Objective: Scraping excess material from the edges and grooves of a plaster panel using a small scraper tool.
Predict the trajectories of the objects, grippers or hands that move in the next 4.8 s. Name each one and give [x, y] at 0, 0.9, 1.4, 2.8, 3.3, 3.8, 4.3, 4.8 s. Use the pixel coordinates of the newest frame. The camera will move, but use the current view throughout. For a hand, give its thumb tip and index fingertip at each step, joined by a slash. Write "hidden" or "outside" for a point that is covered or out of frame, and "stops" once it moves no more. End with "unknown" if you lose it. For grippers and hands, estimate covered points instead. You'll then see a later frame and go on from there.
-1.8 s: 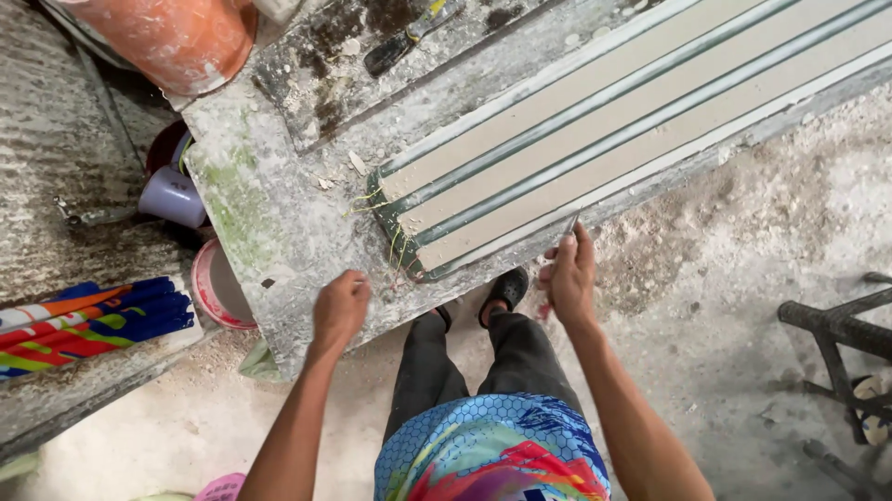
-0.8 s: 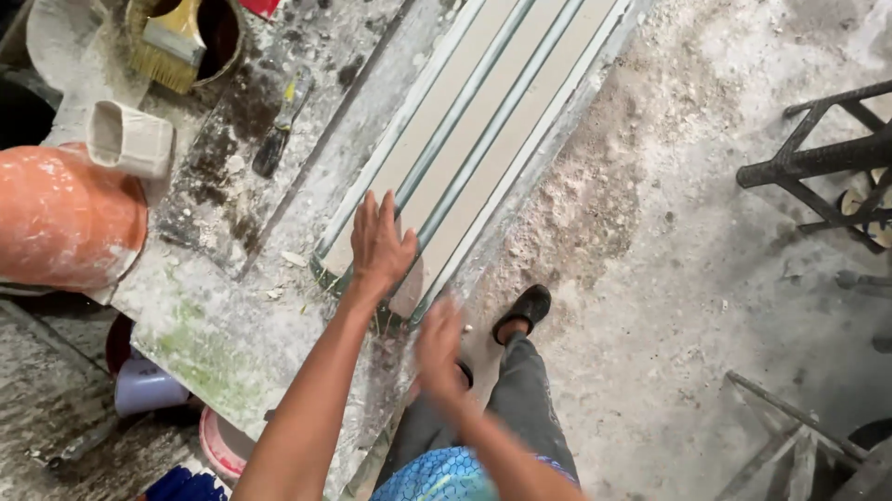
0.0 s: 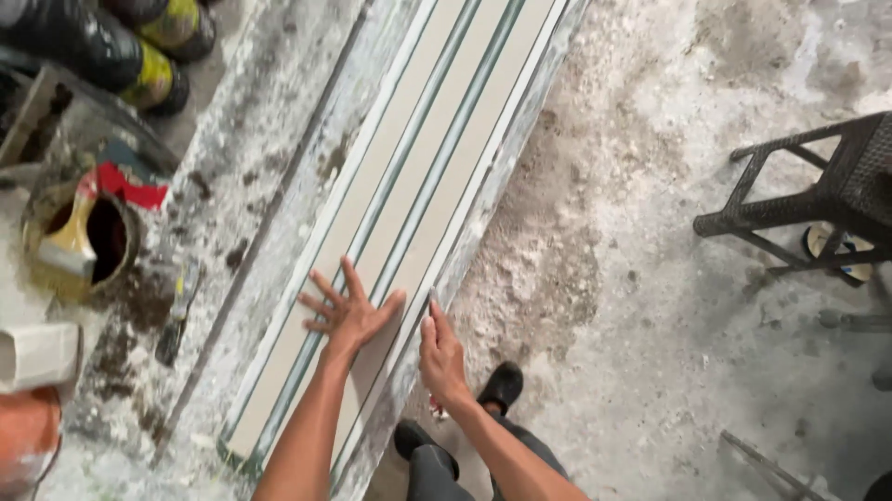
small metal scraper: [432, 306] [523, 151] [517, 186] outside outside outside [575, 124] outside
left hand: [405, 296]/[341, 259] [404, 304]/[340, 267] [412, 296]/[346, 259] [538, 38]/[492, 16] outside outside outside outside
right hand: [431, 302]/[438, 284] [525, 169]/[525, 187] [525, 214]/[532, 213] outside/[612, 22] outside outside [601, 130]/[602, 140] outside

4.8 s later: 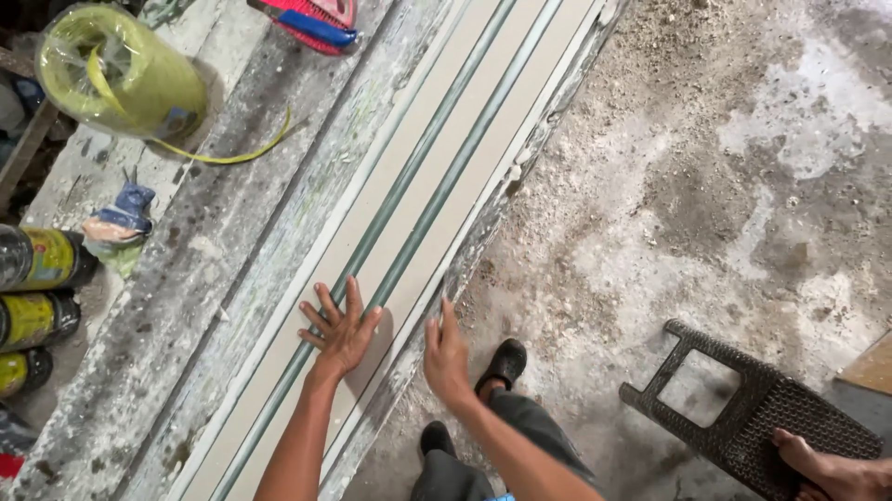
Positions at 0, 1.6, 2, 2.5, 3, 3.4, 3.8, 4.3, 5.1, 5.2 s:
small metal scraper: [447, 291] [513, 195] [509, 201] [415, 346] [591, 53] [528, 148] [641, 37] [619, 46] [604, 45] [618, 23]
thin strip of plaster scrap: hidden hidden hidden hidden hidden hidden [586, 54] [586, 54] [553, 45] [552, 42]
left hand: [384, 311]/[347, 279] [418, 218]/[388, 189] [410, 210]/[383, 182] [408, 206]/[381, 178] [406, 207]/[380, 179] [407, 215]/[380, 188] [401, 227]/[377, 200] [458, 186]/[421, 158] [593, 11]/outside [593, 10]/outside
right hand: [431, 319]/[448, 295] [528, 217]/[522, 201] [522, 224]/[523, 227] [444, 332]/[447, 335] [589, 88]/[576, 109] [528, 166]/[518, 180] [622, 67]/[611, 69] [622, 48]/[613, 64] [610, 44]/[598, 62] [618, 30]/[604, 53]

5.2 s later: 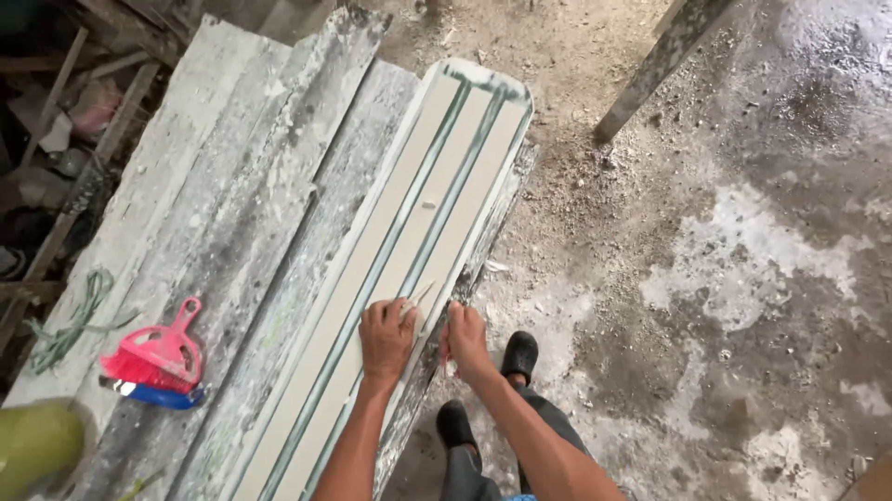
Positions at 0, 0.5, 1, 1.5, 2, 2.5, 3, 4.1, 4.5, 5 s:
small metal scraper: [457, 298] [491, 264] [477, 282] [462, 308] [536, 190] [505, 249] [518, 227] [616, 326] [540, 377] outside
long plaster panel in green grooved mold: [371, 320] [371, 320] [371, 320] [363, 301] [334, 447] stops
thin strip of plaster scrap: [415, 299] [404, 300] [409, 305] [419, 298] [408, 311] [406, 313] [410, 320] [311, 341] hidden hidden
left hand: [416, 315]/[406, 305] [413, 304]/[401, 293] [433, 317]/[401, 294] [422, 326]/[403, 295] [409, 327]/[400, 304] [402, 326]/[389, 302] [401, 328]/[388, 306] [335, 332]/[294, 326] [325, 391]/[287, 376] [316, 468]/[279, 450]
right hand: [456, 310]/[449, 331] [485, 275]/[479, 293] [479, 293]/[473, 312] [470, 341]/[474, 327] [575, 214]/[560, 203] [561, 262]/[518, 256] [567, 238]/[533, 226] [616, 352]/[622, 340] [541, 389]/[540, 365] outside

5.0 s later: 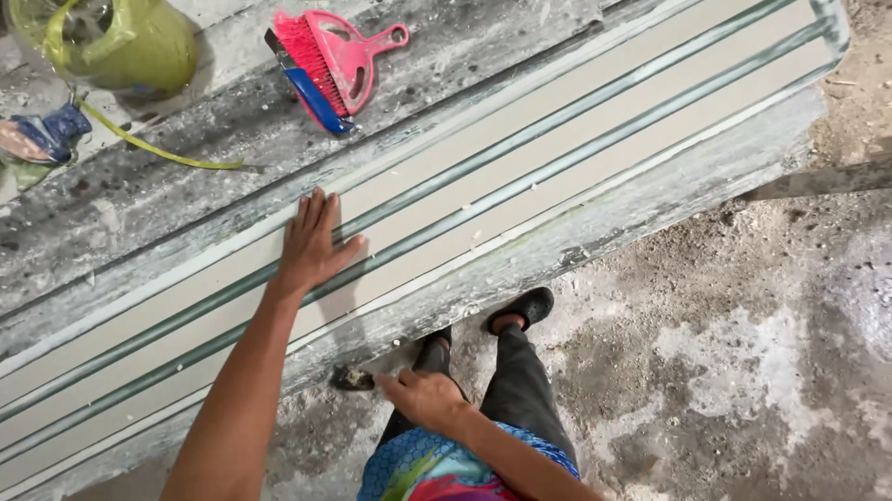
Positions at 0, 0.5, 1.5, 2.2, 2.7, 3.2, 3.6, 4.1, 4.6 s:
small metal scraper: [360, 379] [454, 388] [616, 405] [590, 239] [501, 296] [508, 302] [869, 206] [826, 185] [636, 362]
long plaster panel in green grooved mold: [348, 253] [348, 253] [348, 253] [348, 253] [348, 253] [348, 253] [348, 253] [423, 194] [397, 221]
left hand: [361, 238]/[330, 196] [364, 221]/[340, 180] [555, 238]/[545, 206] [395, 192]/[357, 159] [400, 190]/[361, 157] [395, 184]/[357, 156] [394, 186]/[353, 157] [386, 181]/[346, 151] [363, 212]/[334, 182]
right hand: [402, 395]/[390, 373] [602, 294]/[608, 278] [614, 417]/[626, 408] [619, 280]/[618, 264] [556, 325]/[554, 319] [568, 323]/[557, 317] [846, 231]/[828, 236] [816, 236]/[821, 220] [632, 368]/[636, 362]

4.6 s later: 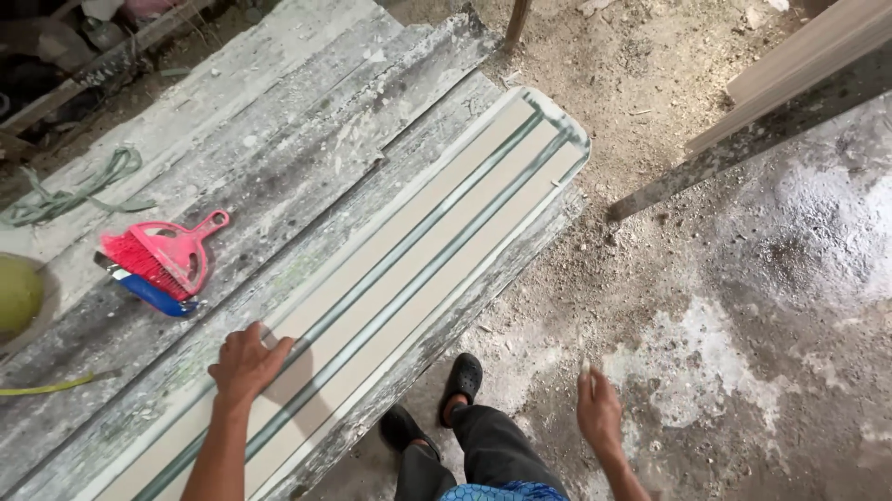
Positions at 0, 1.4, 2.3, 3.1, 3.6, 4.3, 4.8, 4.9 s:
small metal scraper: [587, 366] [446, 370] [509, 300] [732, 132] [658, 138] [644, 130] [622, 92] [613, 93]
long plaster panel in green grooved mold: [328, 337] [279, 436] [387, 343] [387, 343] [387, 343] [528, 200] [552, 228] [552, 228]
left hand: [290, 342]/[258, 327] [319, 421]/[268, 383] [361, 459]/[312, 415] [708, 152]/[685, 120] [606, 155]/[557, 139] [576, 140]/[536, 138] [580, 140]/[540, 142] [583, 139]/[543, 142]
right hand: [584, 374]/[589, 367] [437, 393]/[446, 377] [502, 308]/[510, 294] [729, 137]/[729, 131] [668, 141]/[657, 165] [665, 122]/[645, 137] [623, 76]/[607, 103] [621, 77]/[609, 104]

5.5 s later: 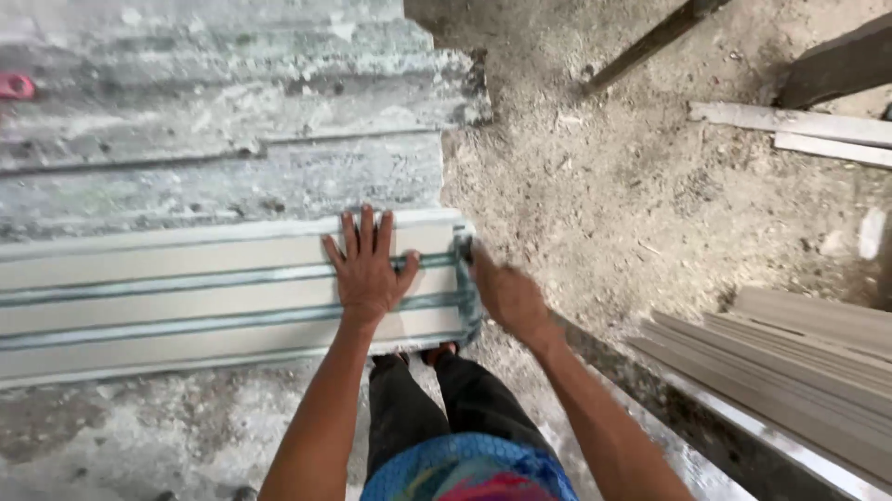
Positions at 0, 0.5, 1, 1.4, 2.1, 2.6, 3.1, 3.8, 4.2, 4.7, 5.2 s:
small metal scraper: [468, 250] [488, 325] [482, 340] [487, 324] [491, 305] [490, 330] [495, 348] [505, 326] [505, 354] [521, 297] [488, 356]
left hand: [415, 253]/[387, 212] [429, 258]/[402, 218] [422, 261]/[395, 221] [427, 272]/[403, 232] [435, 281]/[412, 238] [432, 277]/[409, 235] [428, 272]/[402, 231] [430, 264]/[403, 222] [445, 264]/[422, 219] [462, 273]/[449, 227] [459, 275]/[447, 230]
right hand: [475, 277]/[480, 248] [480, 345]/[495, 314] [478, 373]/[492, 341] [478, 353]/[495, 321] [486, 313]/[501, 292] [483, 340]/[496, 314] [490, 362]/[503, 336] [499, 349]/[515, 323] [494, 374]/[506, 359] [513, 311]/[525, 302] [483, 371]/[502, 356]

